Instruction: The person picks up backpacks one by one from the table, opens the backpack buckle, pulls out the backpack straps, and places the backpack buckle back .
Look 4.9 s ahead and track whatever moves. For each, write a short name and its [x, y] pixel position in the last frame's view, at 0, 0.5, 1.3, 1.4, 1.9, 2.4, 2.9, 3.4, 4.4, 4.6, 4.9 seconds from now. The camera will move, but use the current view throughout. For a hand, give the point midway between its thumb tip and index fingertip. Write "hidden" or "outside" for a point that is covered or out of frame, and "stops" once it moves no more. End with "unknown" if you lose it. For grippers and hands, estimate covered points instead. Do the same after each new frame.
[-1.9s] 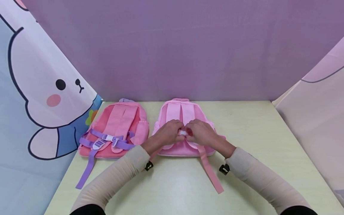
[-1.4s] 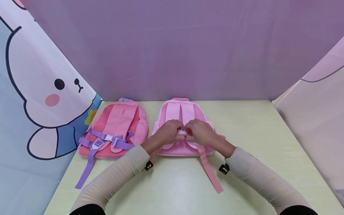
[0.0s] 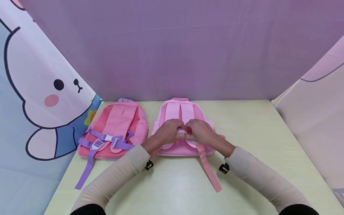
left hand: [182, 134] [180, 132] [175, 134] [175, 134] [174, 132] [175, 130] [176, 130] [175, 130] [172, 131] stops
right hand: [184, 134] [184, 134] [185, 134] [185, 134] [184, 135] [182, 133] [178, 131] stops

